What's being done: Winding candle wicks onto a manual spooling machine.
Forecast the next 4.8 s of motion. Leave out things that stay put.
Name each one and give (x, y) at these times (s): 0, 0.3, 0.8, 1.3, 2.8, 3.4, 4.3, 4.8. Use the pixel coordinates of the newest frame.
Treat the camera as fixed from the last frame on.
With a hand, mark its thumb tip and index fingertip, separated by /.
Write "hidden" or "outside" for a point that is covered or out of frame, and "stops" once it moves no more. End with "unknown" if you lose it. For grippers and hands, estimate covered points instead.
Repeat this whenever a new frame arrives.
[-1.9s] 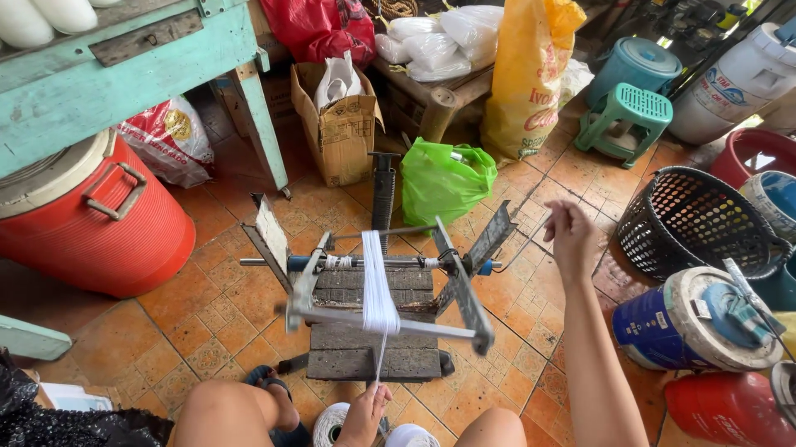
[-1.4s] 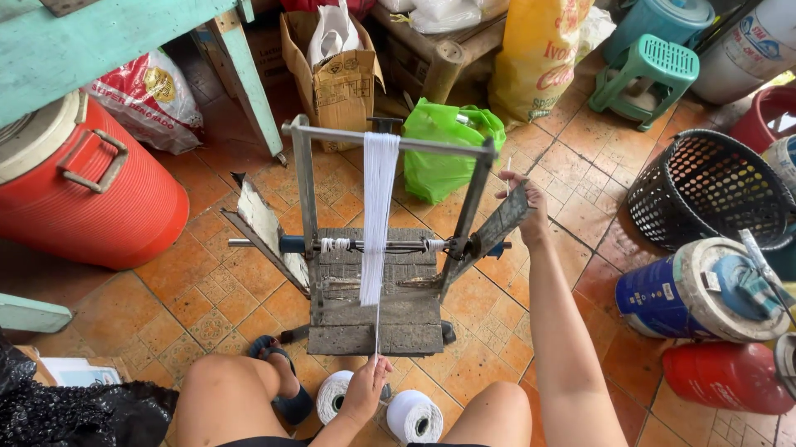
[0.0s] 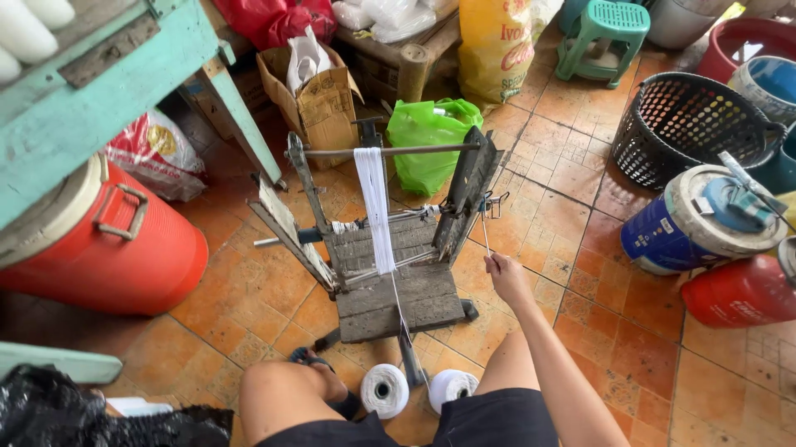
metal winding reel frame: (383, 214) (384, 217) (383, 219) (386, 216) (382, 214) (384, 223) (383, 217) (386, 239)
white crank pull cord: (485, 236) (487, 237) (486, 242) (491, 248) (490, 168) (490, 254) (500, 162) (496, 205)
white wick thread: (398, 302) (398, 302) (398, 302) (396, 289) (394, 314) (397, 327) (392, 297) (395, 337)
right hand: (486, 260)/(489, 275) (487, 260)/(489, 273) (485, 263)/(487, 278) (496, 283)/(496, 261) (481, 169)/(477, 148) (491, 279)/(494, 290) (502, 138)/(508, 120) (494, 199)/(494, 196)

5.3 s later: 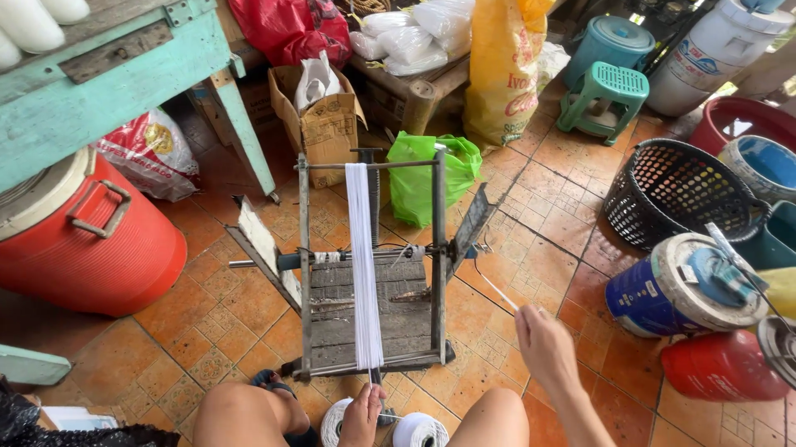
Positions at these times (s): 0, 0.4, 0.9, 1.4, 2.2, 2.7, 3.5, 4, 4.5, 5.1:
metal winding reel frame: (371, 263) (376, 279) (371, 253) (371, 261) (370, 249) (371, 271) (372, 266) (374, 271) (369, 266) (376, 270)
white crank pull cord: (499, 293) (509, 239) (497, 233) (498, 297) (507, 235) (514, 251) (480, 293) (499, 226) (479, 251) (499, 290)
white wick thread: (371, 376) (372, 373) (371, 361) (369, 376) (369, 343) (378, 366) (380, 377) (384, 336) (374, 370) (375, 379)
right hand: (518, 316)/(521, 326) (525, 219)/(522, 219) (513, 209)/(506, 212) (520, 326)/(516, 324) (532, 208)/(527, 213) (545, 258)/(540, 261) (474, 314)/(481, 311) (509, 189)/(510, 192) (472, 233)/(466, 238) (503, 306)/(494, 308)

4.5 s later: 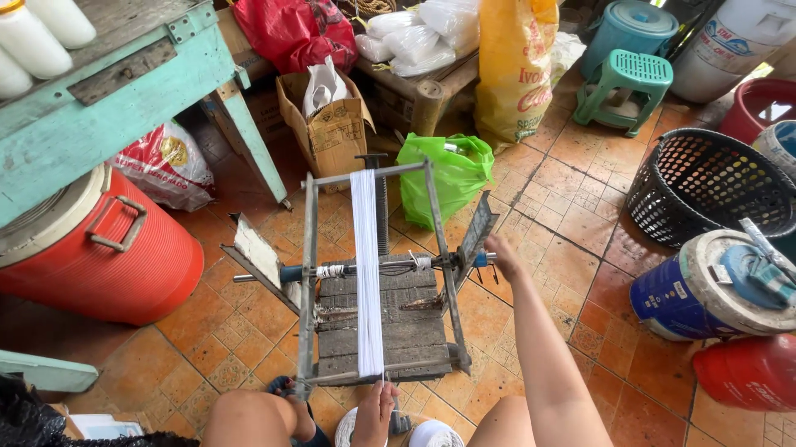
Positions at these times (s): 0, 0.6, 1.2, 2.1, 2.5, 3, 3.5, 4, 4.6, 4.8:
metal winding reel frame: (376, 271) (377, 277) (367, 277) (377, 275) (371, 279) (374, 274) (374, 279) (366, 254) (372, 267) (372, 278)
white crank pull cord: (489, 252) (506, 296) (500, 226) (498, 303) (492, 226) (492, 253) (500, 289) (495, 223) (514, 291) (500, 261)
white wick thread: (383, 377) (384, 386) (375, 344) (385, 385) (382, 352) (380, 375) (379, 387) (375, 334) (378, 380) (379, 383)
right hand: (481, 234)/(475, 239) (511, 313)/(501, 315) (503, 198)/(497, 204) (497, 303)/(496, 302) (491, 209)/(490, 210) (501, 250)/(505, 255) (495, 288)/(496, 285) (497, 189)/(503, 198) (539, 301)/(536, 311) (501, 256)/(507, 263)

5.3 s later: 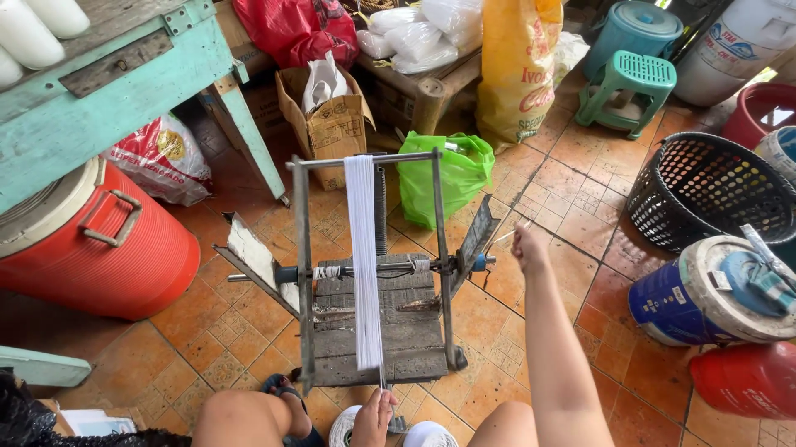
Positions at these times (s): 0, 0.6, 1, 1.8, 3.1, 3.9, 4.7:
metal winding reel frame: (373, 263) (375, 270) (369, 281) (371, 252) (369, 250) (380, 255) (375, 277)
white crank pull cord: (505, 236) (507, 297) (508, 228) (498, 285) (519, 243) (496, 281) (528, 296)
white wick thread: (381, 376) (380, 384) (375, 351) (373, 346) (374, 342) (380, 353) (377, 392)
right hand: (519, 224)/(516, 234) (514, 299)/(515, 305) (519, 191)/(521, 205) (519, 298)/(513, 301) (555, 217)/(547, 223) (501, 284)/(499, 287) (558, 297)/(560, 306)

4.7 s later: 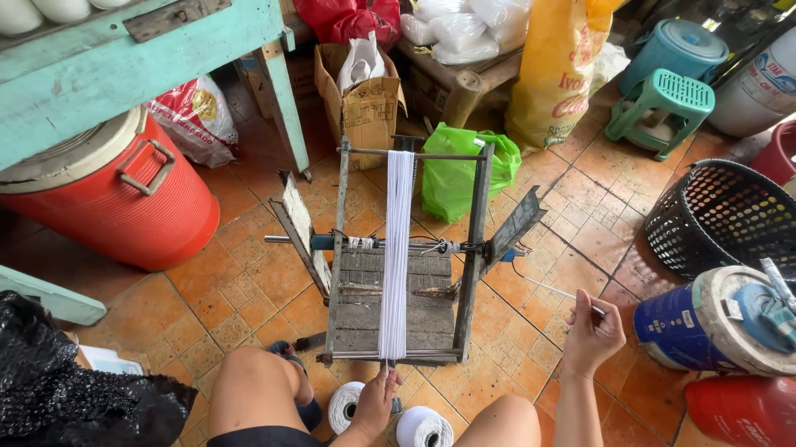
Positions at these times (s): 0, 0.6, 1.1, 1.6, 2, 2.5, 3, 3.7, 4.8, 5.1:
metal winding reel frame: (403, 253) (402, 266) (393, 238) (394, 232) (391, 263) (404, 252) (403, 234) (397, 257) (402, 234) (401, 263)
white crank pull cord: (552, 289) (545, 246) (549, 251) (529, 212) (511, 265) (539, 274) (530, 219) (502, 266) (523, 217) (511, 268)
white wick thread: (387, 365) (381, 363) (382, 319) (377, 316) (386, 353) (389, 369) (392, 320) (408, 340) (389, 343) (392, 358)
right hand: (582, 294)/(583, 303) (562, 214)/(566, 221) (582, 232)/(573, 238) (535, 168)/(530, 168) (519, 250)/(513, 249) (568, 279)/(575, 282) (538, 176)/(541, 174) (500, 272)/(492, 270) (529, 195)/(530, 185) (505, 269)/(506, 260)

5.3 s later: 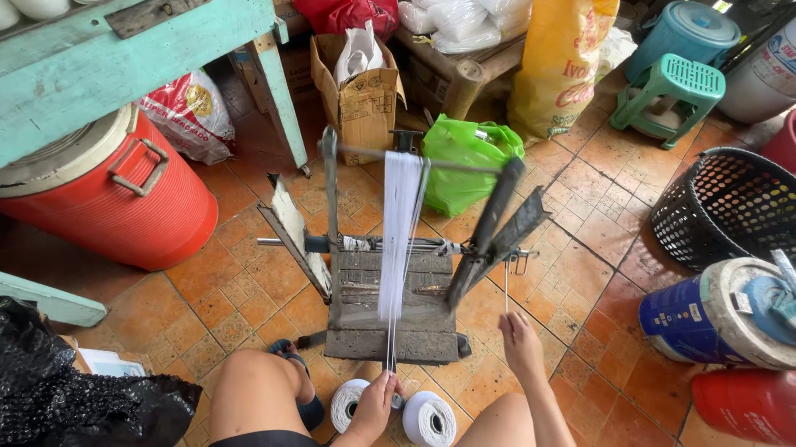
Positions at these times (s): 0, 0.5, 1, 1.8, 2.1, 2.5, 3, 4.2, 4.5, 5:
metal winding reel frame: (403, 241) (399, 261) (400, 229) (403, 255) (407, 243) (407, 261) (402, 252) (398, 264) (402, 233) (398, 259)
white crank pull cord: (506, 292) (550, 259) (539, 210) (542, 269) (553, 211) (525, 260) (551, 280) (546, 250) (540, 235) (560, 272)
white wick thread: (391, 346) (390, 370) (395, 338) (395, 368) (399, 310) (390, 360) (391, 366) (385, 365) (391, 340) (386, 374)
right hand: (501, 317)/(501, 323) (566, 252)/(567, 249) (547, 191)/(544, 196) (571, 258)/(566, 267) (561, 178)/(564, 174) (521, 246)/(521, 248) (579, 286)/(581, 294) (569, 224)/(567, 227) (568, 205)/(559, 207) (599, 269)/(593, 265)

